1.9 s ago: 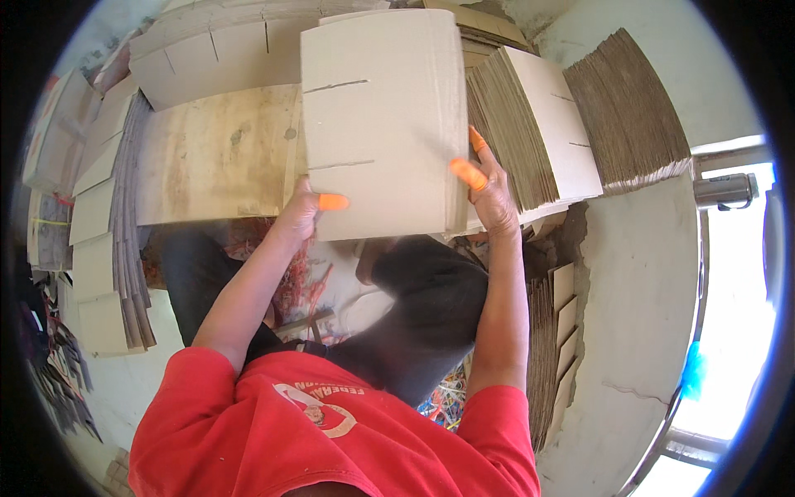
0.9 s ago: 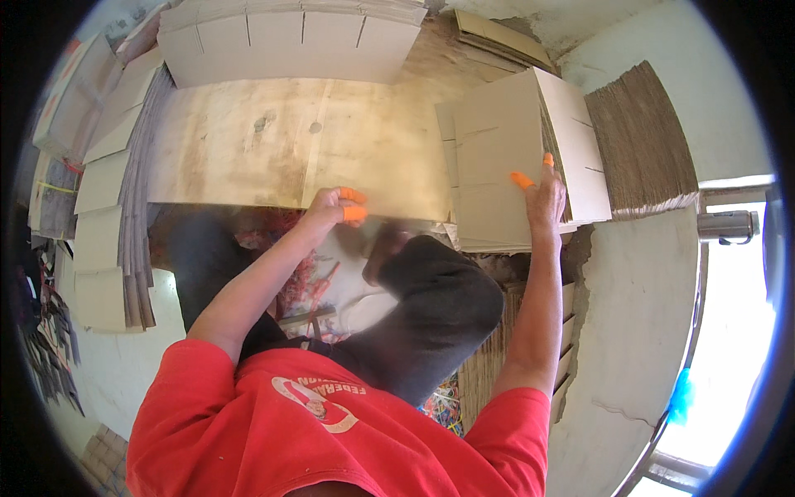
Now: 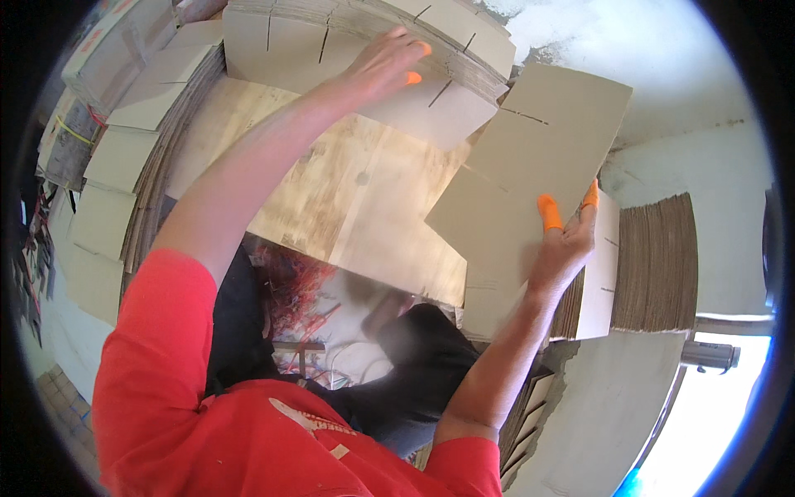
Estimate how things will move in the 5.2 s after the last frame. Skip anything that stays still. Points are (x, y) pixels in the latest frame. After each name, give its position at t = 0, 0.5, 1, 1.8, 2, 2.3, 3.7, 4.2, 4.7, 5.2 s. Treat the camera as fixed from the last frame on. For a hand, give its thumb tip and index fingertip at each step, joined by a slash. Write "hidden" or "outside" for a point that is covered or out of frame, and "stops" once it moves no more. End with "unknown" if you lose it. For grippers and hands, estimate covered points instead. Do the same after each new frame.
short slotted cardboard sheet: (532, 174) (543, 147) (535, 145) (523, 136) (515, 140) (502, 127) (503, 122) (496, 133) (485, 151) (476, 156)
long slotted cardboard strip: (354, 75) (354, 75) (361, 68) (316, 102) (329, 111) (329, 129) (384, 187) (377, 202) (376, 209) (364, 217)
long slotted cardboard strip: hidden hidden hidden (359, 70) (359, 70) (359, 70) (360, 68) (346, 70) (366, 87) (357, 114)
left hand: (415, 80)/(426, 56) (412, 64)/(423, 58) (419, 68)/(422, 65) (422, 132)/(421, 133) (430, 149)/(428, 149) (437, 163)/(436, 161) (417, 69)/(428, 67) (423, 86)/(429, 84) (441, 108)/(444, 108) (430, 127)/(438, 126)
right hand: (557, 199)/(596, 183) (548, 192)/(593, 182) (542, 194)/(580, 180) (526, 183)/(571, 158) (519, 181)/(563, 154) (494, 196)/(540, 155) (486, 216)/(530, 167) (487, 220)/(527, 170) (474, 224)/(513, 176) (470, 236)/(505, 181)

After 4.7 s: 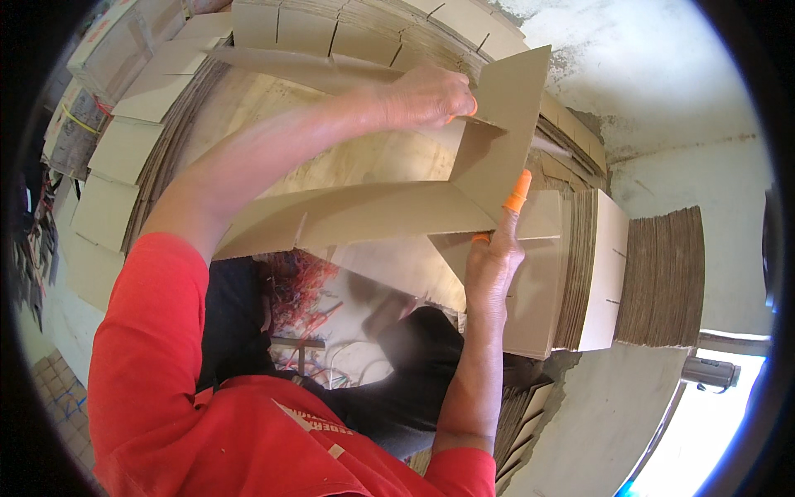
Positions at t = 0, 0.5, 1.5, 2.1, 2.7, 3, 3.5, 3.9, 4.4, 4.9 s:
short slotted cardboard sheet: (494, 155) (485, 160) (460, 231) (459, 233) hidden hidden hidden (473, 306) (467, 292) (474, 225)
long slotted cardboard strip: (379, 211) (367, 218) (350, 235) (349, 223) (331, 235) (331, 231) (322, 210) (329, 207) (326, 204) (356, 221)
long slotted cardboard strip: (373, 84) (361, 113) (352, 167) (335, 165) (324, 170) (319, 163) (324, 154) (330, 151) (334, 145) (355, 155)
short slotted cardboard sheet: hidden hidden (526, 259) (585, 252) (495, 225) (480, 211) (471, 205) (435, 200) (424, 211) (402, 227)
left hand: (450, 108)/(454, 108) (438, 128)/(446, 127) (290, 224)/(304, 184) (323, 216)/(337, 187) (342, 215)/(350, 207) (350, 212)/(355, 201) (352, 134)/(356, 128) (353, 128)/(358, 125) (353, 122)/(361, 112) (360, 203)/(357, 193)
right hand: (480, 230)/(522, 182) (475, 243)/(513, 187) (544, 303)/(565, 293) (602, 299)/(607, 294) (546, 268)/(580, 219) (534, 254)/(565, 204) (524, 251)/(553, 201) (470, 226)/(478, 190) (454, 205)/(464, 172) (427, 223)/(423, 203)

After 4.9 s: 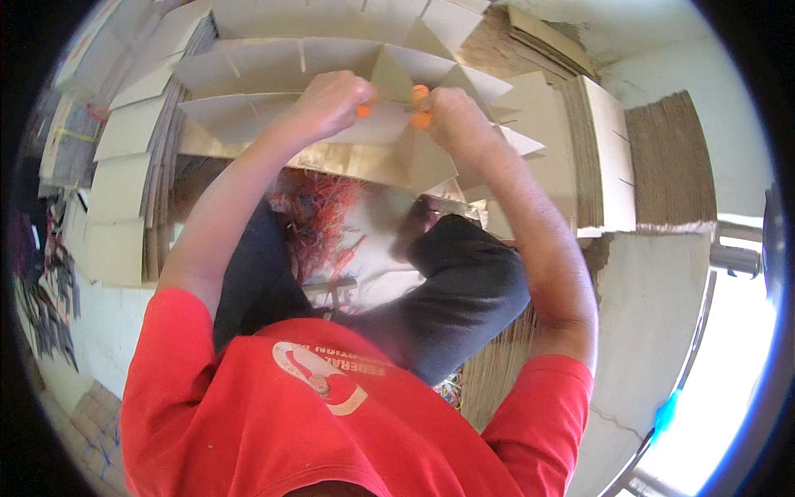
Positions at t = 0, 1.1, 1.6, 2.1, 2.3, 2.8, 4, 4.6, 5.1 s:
short slotted cardboard sheet: (470, 106) (452, 101) (468, 181) (445, 102) (435, 73) (462, 103) (450, 107) (456, 172) (436, 205)
long slotted cardboard strip: (360, 124) (325, 128) (304, 126) (308, 129) (315, 127) (363, 123) (343, 121) (251, 133) (248, 128)
long slotted cardboard strip: (348, 60) (315, 64) (269, 59) (269, 58) (273, 55) (350, 65) (335, 64) (206, 67) (203, 59)
short slotted cardboard sheet: (404, 118) (401, 121) (425, 178) (426, 178) (417, 172) (404, 102) (398, 111) (401, 165) (398, 176)
short slotted cardboard sheet: (540, 149) (544, 49) (341, 57) (328, 71) (323, 77) (322, 110) (321, 119) (323, 174) (323, 175)
short slotted cardboard sheet: hidden hidden hidden hidden hidden (538, 158) (515, 14) (182, 83) (180, 93)
left hand: (360, 110)/(356, 103) (309, 109)/(309, 94) (314, 106)/(314, 96) (313, 104)/(317, 95) (312, 101)/(319, 92) (306, 102)/(308, 92) (232, 99)/(228, 78) (241, 105)/(238, 98) (248, 103)/(245, 98)
right hand: (426, 109)/(418, 94) (603, 125)/(635, 92) (427, 91)/(442, 29) (403, 100)/(403, 43) (385, 101)/(376, 65) (371, 143)/(360, 105) (607, 68)/(622, 38) (310, 23)/outside (278, 49)/(274, 17)

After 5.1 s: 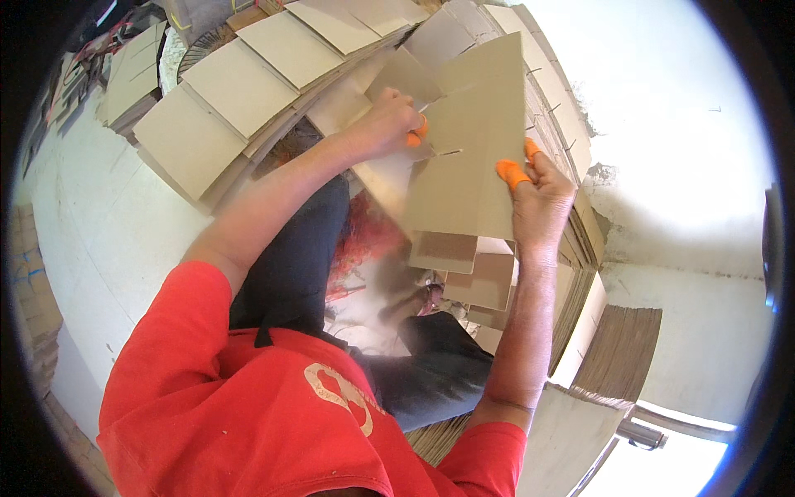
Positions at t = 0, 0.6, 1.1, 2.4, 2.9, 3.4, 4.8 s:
short slotted cardboard sheet: (491, 317) (531, 245) (502, 257) hidden hidden hidden hidden
long slotted cardboard strip: (397, 162) (453, 192) (481, 199) hidden hidden hidden hidden
long slotted cardboard strip: (416, 77) (471, 139) (503, 171) hidden hidden hidden hidden
short slotted cardboard sheet: (478, 283) (499, 213) (485, 213) hidden hidden hidden hidden
short slotted cardboard sheet: (443, 252) (457, 211) (464, 170) hidden hidden hidden hidden
short slotted cardboard sheet: (470, 143) (427, 165) (457, 115) hidden hidden hidden hidden
short slotted cardboard sheet: hidden hidden (538, 313) (538, 313) (538, 313) (538, 313) (598, 242)
left hand: (414, 144)/(416, 139) (424, 137)/(457, 117) (458, 122)/(506, 117) (511, 215)/(525, 195) (495, 304)/(516, 298) (467, 216)/(468, 219) (496, 182)/(497, 169)
right hand: (505, 164)/(517, 139) (452, 172)/(464, 160) (567, 253)/(555, 236) (522, 234)/(505, 204) (502, 323)/(471, 249) (556, 334)/(577, 341) (594, 285)/(628, 281)

